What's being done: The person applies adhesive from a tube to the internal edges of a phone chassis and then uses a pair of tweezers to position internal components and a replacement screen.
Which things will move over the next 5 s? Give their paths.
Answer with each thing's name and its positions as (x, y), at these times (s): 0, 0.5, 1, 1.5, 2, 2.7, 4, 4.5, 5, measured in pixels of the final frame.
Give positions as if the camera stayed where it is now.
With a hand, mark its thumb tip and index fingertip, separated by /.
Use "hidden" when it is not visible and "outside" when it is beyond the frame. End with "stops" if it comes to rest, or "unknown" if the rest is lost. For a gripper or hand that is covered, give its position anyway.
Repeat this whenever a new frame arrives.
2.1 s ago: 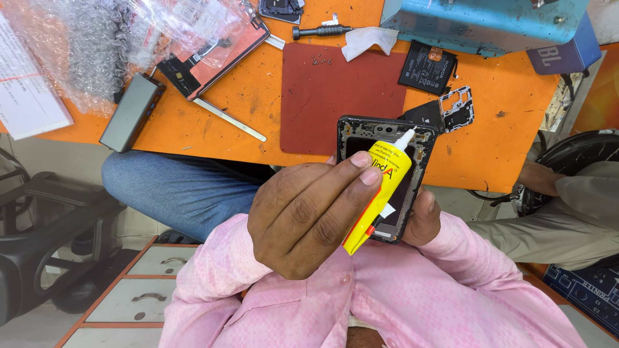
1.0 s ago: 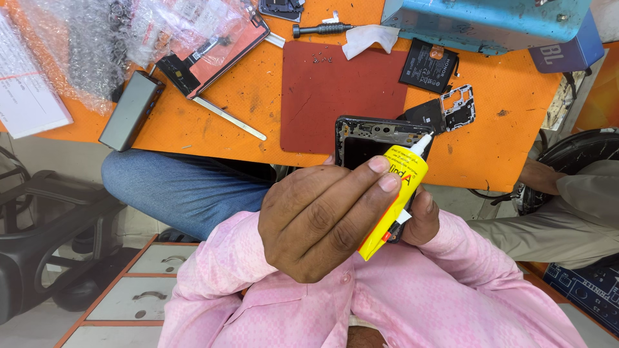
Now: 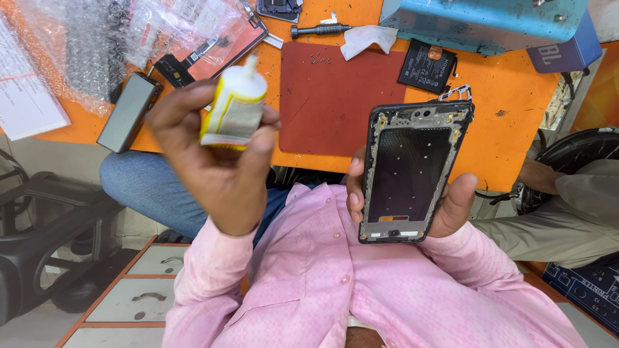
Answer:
yellow adhesive tube: (235, 108) (298, 164) (343, 185) (347, 183) (347, 181) (352, 185) (360, 188) (318, 191) (307, 93)
black phone chassis: (410, 174) (406, 177) (394, 176) (392, 177) (390, 178) (388, 180) (389, 179) (402, 175) (434, 168)
left hand: (269, 130)/(214, 109) (306, 175)/(275, 148) (339, 192)/(331, 169) (340, 187)/(335, 166) (339, 187)/(335, 165) (341, 189)/(338, 167) (349, 191)/(345, 171) (327, 209)/(303, 164) (314, 106)/(297, 80)
right hand: (483, 179)/(372, 149) (469, 195)/(367, 149) (443, 196)/(373, 150) (442, 199)/(372, 149) (441, 201)/(372, 150) (438, 202)/(368, 153) (438, 201)/(367, 155) (463, 192)/(363, 146) (510, 175)/(399, 136)

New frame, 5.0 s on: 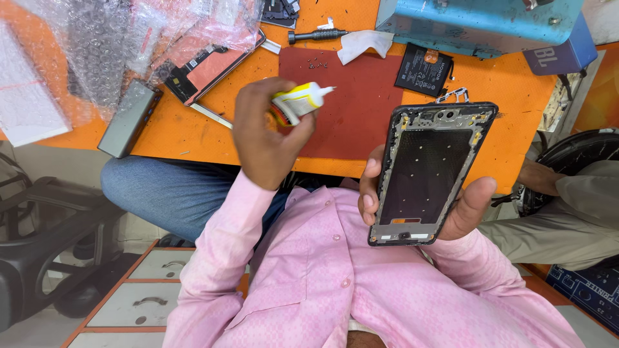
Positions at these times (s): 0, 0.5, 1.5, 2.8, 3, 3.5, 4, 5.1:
yellow adhesive tube: (298, 102) (321, 94) (284, 96) stops
black phone chassis: (427, 176) (427, 182) (400, 170) (381, 177) (382, 180) (387, 183) (387, 184) (407, 167)
metal tweezers: (221, 120) (221, 120) (213, 126) (222, 212) (246, 211) (261, 213) (276, 214) (259, 175)
left hand: (308, 114)/(289, 89) (334, 117)/(310, 70) (217, 140)/(217, 117) (304, 174)/(267, 164) (324, 171)/(295, 156) (338, 169)/(309, 160) (329, 187)/(321, 158) (294, 158)/(291, 149)
right hand: (503, 183)/(391, 144) (507, 187)/(382, 162) (471, 168)/(372, 142) (444, 178)/(347, 153) (443, 181)/(348, 155) (449, 185)/(356, 157) (449, 186)/(361, 153) (476, 170)/(378, 139)

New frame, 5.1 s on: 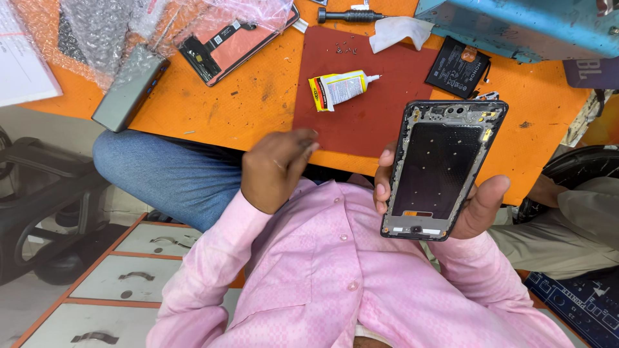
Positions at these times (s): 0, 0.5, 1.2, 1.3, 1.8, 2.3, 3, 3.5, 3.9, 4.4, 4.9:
black phone chassis: (438, 171) (412, 183) (410, 189) (410, 189) (414, 188) (409, 190) (409, 192) (408, 192) (407, 194) (411, 193) (411, 181)
metal tweezers: (281, 164) (279, 223) (309, 222) (312, 222) (326, 222) (299, 225) (311, 232) (313, 232) (315, 235) (295, 207) (264, 170)
left hand: (313, 148)/(312, 138) (351, 180)/(318, 166) (372, 186)/(359, 168) (371, 183)/(360, 167) (366, 185)/(376, 166) (357, 187)/(342, 171) (368, 193)/(355, 176) (370, 191)/(358, 173) (371, 191)/(354, 174) (364, 181)/(345, 160) (320, 146)/(298, 135)
right hand: (517, 184)/(408, 138) (486, 195)/(374, 150) (486, 200)/(377, 154) (485, 198)/(377, 154) (488, 189)/(375, 153) (489, 190)/(370, 160) (480, 201)/(387, 153) (483, 203)/(379, 157) (484, 208)/(372, 168) (485, 202)/(367, 174) (487, 162)/(377, 154)

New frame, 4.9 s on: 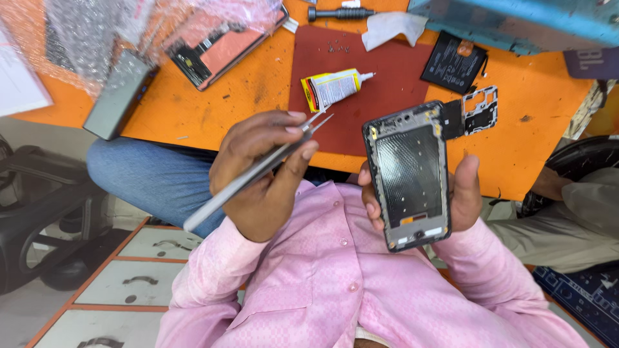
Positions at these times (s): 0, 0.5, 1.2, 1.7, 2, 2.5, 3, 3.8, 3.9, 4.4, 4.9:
black phone chassis: (408, 177) (392, 181) (387, 177) stops
metal tweezers: (258, 171) (303, 167) (319, 154) (321, 154) (324, 153) (319, 154) (320, 152) (316, 157) (318, 157) (322, 164) (314, 161)
left hand: (314, 145)/(291, 135) (325, 152)/(320, 140) (344, 149)/(338, 137) (347, 150)/(340, 140) (347, 149)/(341, 138) (344, 149)/(336, 139) (343, 149)/(338, 137) (341, 154)/(335, 143) (343, 154)/(336, 143) (343, 158)/(341, 145) (337, 153)/(326, 143)
right hand: (484, 156)/(374, 151) (430, 152)/(367, 160) (422, 149)/(360, 160) (419, 150)/(360, 160) stops

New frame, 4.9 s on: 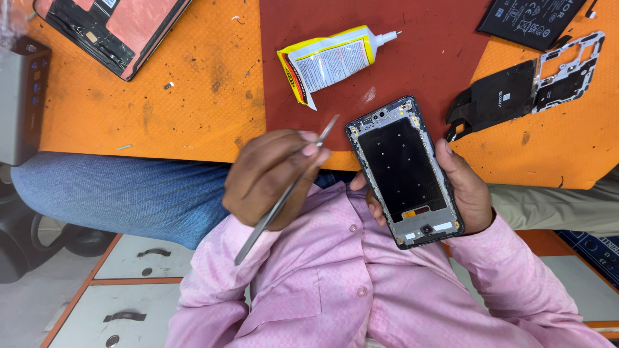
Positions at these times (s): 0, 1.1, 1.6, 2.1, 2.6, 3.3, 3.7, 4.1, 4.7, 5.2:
yellow adhesive tube: (329, 62) (329, 62) (329, 62) (329, 62) (329, 62) (321, 72) (134, 50) (293, 91) hidden hidden
black phone chassis: (404, 172) (420, 174) (427, 180) (424, 202) (427, 210) (435, 197) (429, 197) (438, 197) (430, 213) (444, 184)
metal tweezers: (287, 191) (192, 203) (236, 227) (219, 164) (211, 151) (199, 131) stops
left hand: (331, 153)/(311, 149) (242, 174)/(241, 132) (256, 188)/(253, 149) (215, 126)/(223, 88) (247, 104)/(240, 73) (309, 117)/(303, 52) (147, 92)/(51, 35) (280, 130)/(266, 80) (348, 219)/(443, 143) (342, 168)/(442, 80)
right hand: (448, 138)/(371, 147) (482, 138)/(386, 138) (509, 152)/(393, 140) (531, 188)/(385, 162) (546, 207)/(379, 177) (547, 183)/(398, 158) (537, 178)/(392, 158) (555, 174)/(401, 146) (564, 144)/(375, 143) outside/(406, 128)

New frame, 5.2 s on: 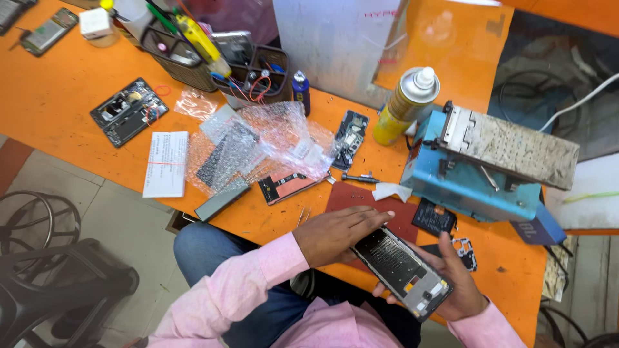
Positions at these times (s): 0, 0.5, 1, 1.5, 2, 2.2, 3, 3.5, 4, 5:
yellow adhesive tube: hidden (349, 215) (349, 215) (349, 215) (389, 207) (410, 195) (397, 198) stops
black phone chassis: (399, 269) (401, 231) (411, 249) (434, 272) (448, 286) (440, 285) (399, 266) (401, 268) (406, 270) (422, 278)
copper-backed replacement screen: (292, 183) (292, 183) (292, 183) (292, 183) (292, 183) (292, 183) (292, 183) (294, 170) (304, 178) (347, 230)
left hand: (353, 259)/(390, 214) (369, 263)/(369, 196) (372, 281)/(377, 211) (333, 231)/(333, 204) (384, 213)/(390, 198) (405, 203)/(411, 185) (281, 199)/(271, 165) (286, 190)/(278, 154) (292, 201)/(285, 164) (346, 252)/(353, 204)
right hand: (448, 234)/(383, 245) (433, 271)/(427, 206) (412, 281)/(426, 223) (436, 304)/(449, 246) (449, 323)/(464, 261) (439, 320)/(456, 261) (396, 296)/(411, 245) (400, 298)/(414, 246) (407, 302)/(419, 245) (445, 305)/(423, 250)

